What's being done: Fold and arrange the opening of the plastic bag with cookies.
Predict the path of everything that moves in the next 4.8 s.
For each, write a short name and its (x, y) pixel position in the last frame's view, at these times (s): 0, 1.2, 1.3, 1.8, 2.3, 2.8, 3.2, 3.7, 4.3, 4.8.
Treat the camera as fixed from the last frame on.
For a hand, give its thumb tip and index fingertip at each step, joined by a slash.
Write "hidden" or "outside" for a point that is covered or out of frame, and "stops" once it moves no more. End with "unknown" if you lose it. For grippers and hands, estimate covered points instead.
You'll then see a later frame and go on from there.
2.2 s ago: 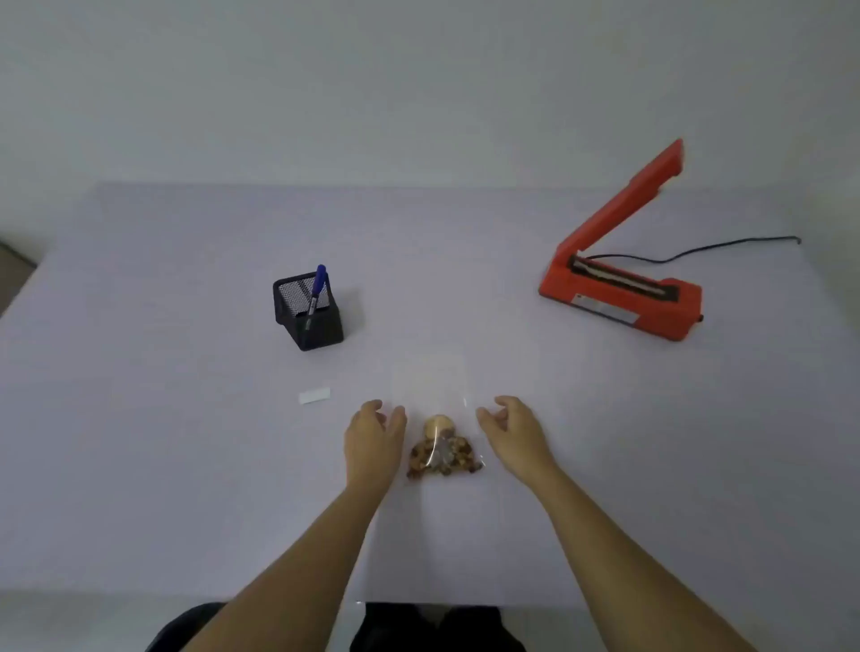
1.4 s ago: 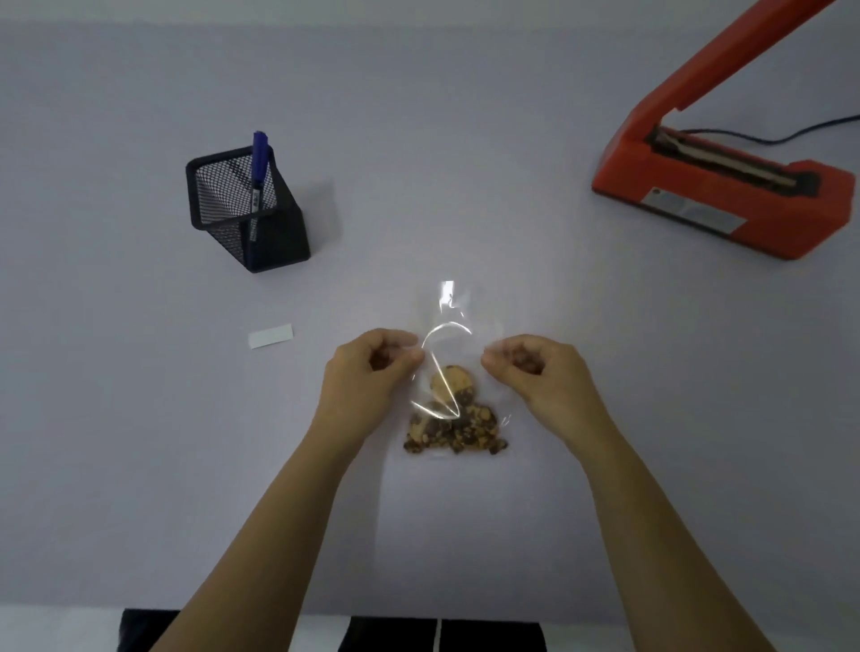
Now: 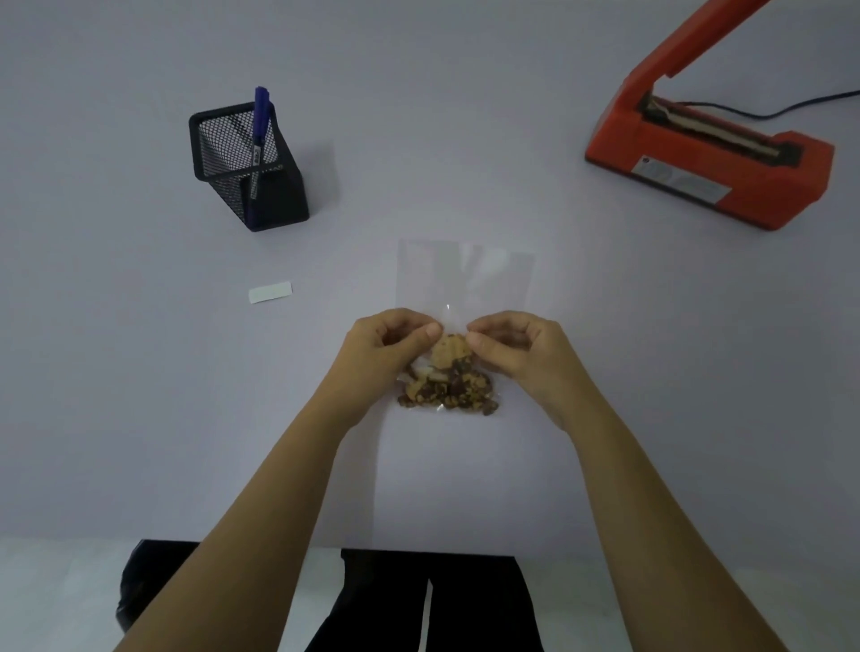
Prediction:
left hand: (436, 329)/(442, 332) (428, 359)/(427, 336) (427, 360)/(426, 336) (431, 343)/(430, 336) (427, 344)/(427, 349) (421, 341)/(426, 336) (425, 335)/(420, 321) (422, 336)/(427, 338) (445, 326)/(433, 327) (426, 327)/(418, 330)
right hand: (465, 341)/(467, 330) (447, 352)/(462, 315) (447, 355)/(460, 315) (451, 341)/(451, 338) (453, 347)/(452, 339) (474, 345)/(472, 331) (475, 341)/(481, 312) (469, 337)/(464, 321) (446, 327)/(463, 332) (466, 329)/(479, 334)

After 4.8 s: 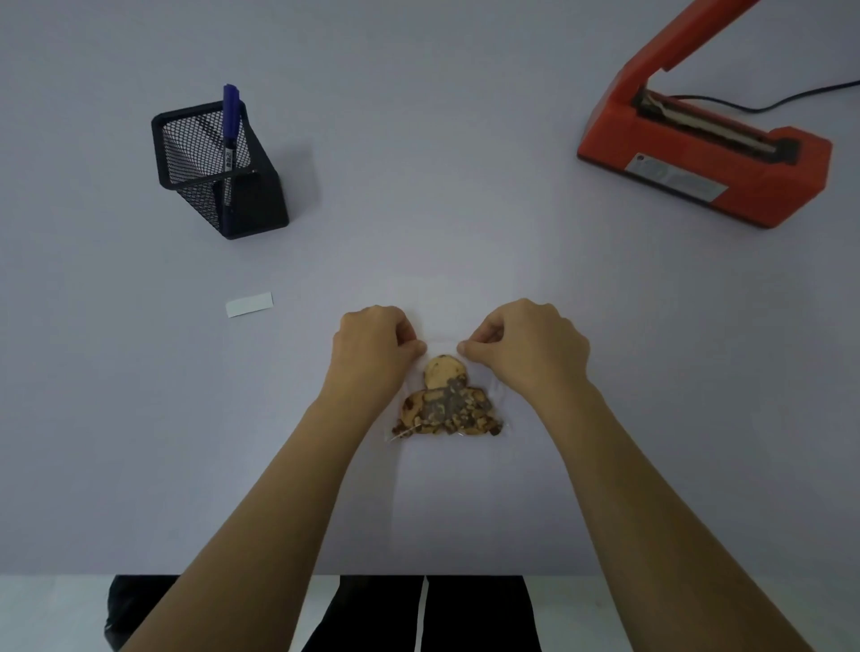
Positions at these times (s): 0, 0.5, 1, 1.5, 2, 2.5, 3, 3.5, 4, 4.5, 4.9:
left hand: (419, 336)/(410, 340) (413, 345)/(421, 345) (416, 344)/(420, 326) (415, 338)/(405, 288) (406, 352)/(426, 343) (418, 339)/(418, 284) (412, 342)/(419, 307) (438, 339)/(428, 334) (437, 341)/(427, 323) (438, 339)/(418, 287) (436, 339)/(411, 287)
right hand: (460, 338)/(473, 343) (463, 342)/(461, 344) (468, 342)/(463, 328) (468, 337)/(490, 276) (468, 350)/(447, 348) (463, 343)/(463, 291) (473, 349)/(443, 346) (447, 343)/(448, 341) (450, 340)/(452, 333) (447, 340)/(462, 290) (449, 337)/(470, 288)

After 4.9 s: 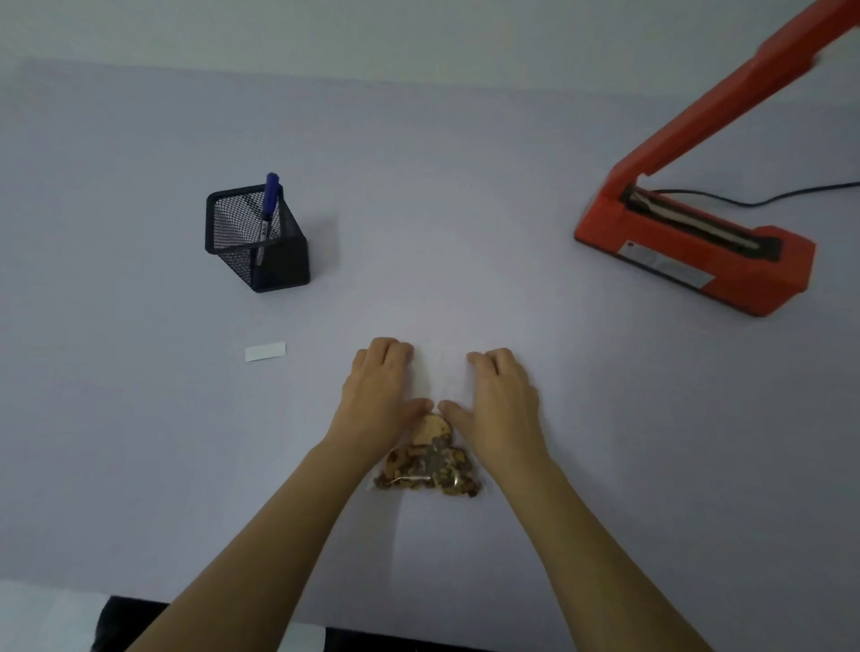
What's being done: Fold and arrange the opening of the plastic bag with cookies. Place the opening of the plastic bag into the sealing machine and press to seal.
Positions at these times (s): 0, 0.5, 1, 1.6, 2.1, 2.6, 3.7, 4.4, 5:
clear plastic bag of cookies: (431, 422) (432, 424) (434, 422) (440, 422) (527, 373) (663, 320) (691, 280) (689, 281) (682, 286)
left hand: (429, 397)/(411, 346) (428, 393)/(427, 351) (430, 391)/(416, 331) (438, 400)/(425, 340) (515, 350)/(529, 295) (652, 282)/(631, 243) (666, 239)/(670, 259) (667, 237)/(677, 255) (668, 236)/(665, 259)
right hand: (440, 396)/(464, 352) (440, 395)/(452, 351) (444, 396)/(461, 344) (447, 398)/(470, 344) (569, 356)/(573, 322) (720, 304)/(725, 277) (766, 257)/(813, 253) outside outside

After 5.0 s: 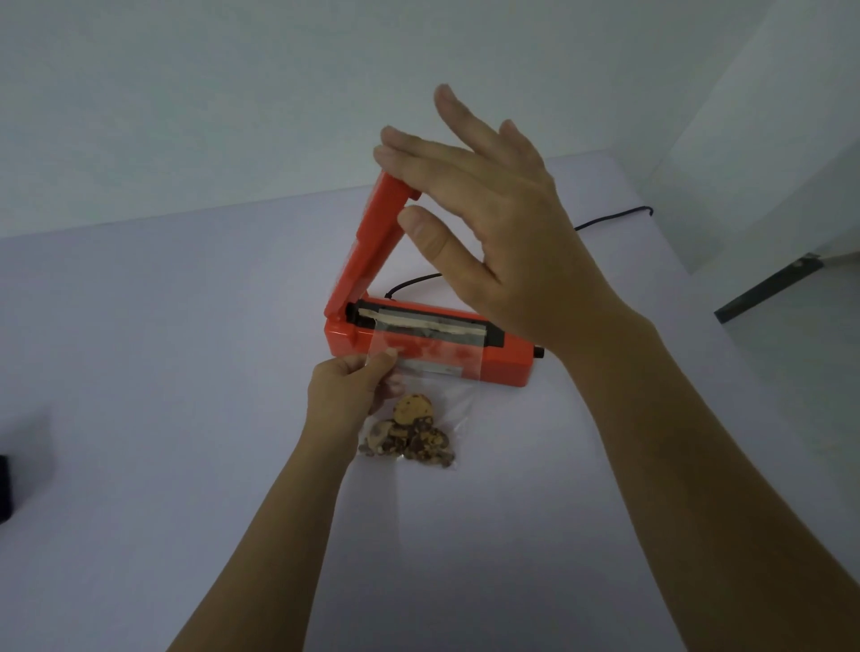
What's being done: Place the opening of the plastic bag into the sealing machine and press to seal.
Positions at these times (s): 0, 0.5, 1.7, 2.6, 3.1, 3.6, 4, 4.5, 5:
red heat sealing machine: (425, 329) (431, 322) (429, 334) (429, 332) (426, 331) (426, 332) (428, 326) (419, 312) (419, 324)
right hand: (414, 202)/(398, 146) (514, 280)/(486, 256) (480, 312)/(492, 270) (485, 309)/(495, 269) (485, 310)/(492, 270) (481, 310)/(490, 268) (481, 272)/(502, 209) (398, 214)/(414, 149) (423, 216)/(402, 172)

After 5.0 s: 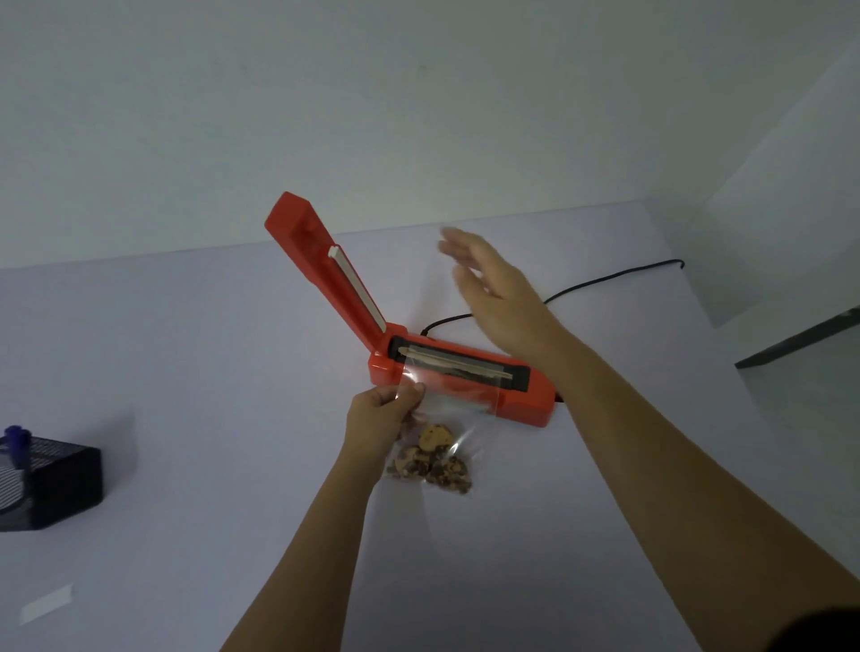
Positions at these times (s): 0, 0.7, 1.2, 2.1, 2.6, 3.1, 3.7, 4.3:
clear plastic bag of cookies: (441, 426) (446, 424) (426, 418) (432, 398) (447, 381) (436, 390) (404, 393) (347, 427)
left hand: (419, 385)/(422, 404) (416, 382)/(396, 376) (511, 422)/(459, 374) (474, 402)/(468, 358) (474, 383)/(473, 364) (443, 352)/(454, 350) (406, 337)/(419, 330) (328, 374)/(358, 358)
right hand: (467, 285)/(452, 244) (509, 422)/(531, 343) (511, 423)/(532, 342) (514, 419)/(536, 341) (515, 422)/(534, 341) (518, 416)/(535, 339) (514, 416)/(533, 339) (521, 410)/(544, 321)

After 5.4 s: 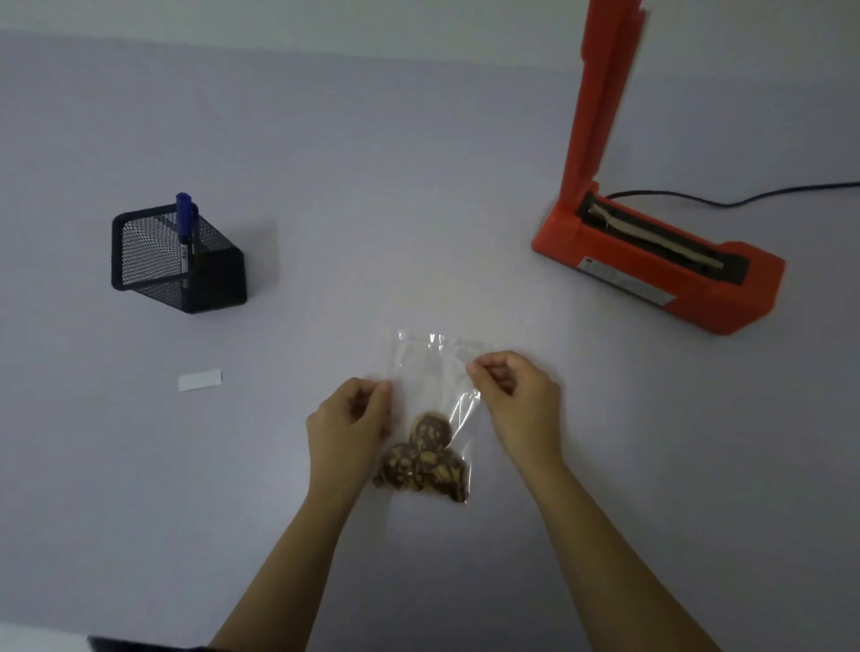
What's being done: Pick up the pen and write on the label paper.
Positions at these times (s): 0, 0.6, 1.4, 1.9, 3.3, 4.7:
blue marker pen: hidden hidden (174, 239) (104, 123) (349, 244) (283, 375)
small blue pen cap: hidden hidden hidden (62, 200) (126, 365) (118, 378)
left hand: (384, 383)/(390, 405) (379, 374)/(361, 383) (109, 251)/(133, 260) (99, 224)/(102, 187) (137, 347)/(131, 397) (205, 402)/(208, 377)
right hand: (471, 367)/(476, 368) (471, 355)/(490, 346) (161, 204)/(180, 186) (96, 25)/outside (362, 190)/(302, 241) (237, 341)/(251, 368)

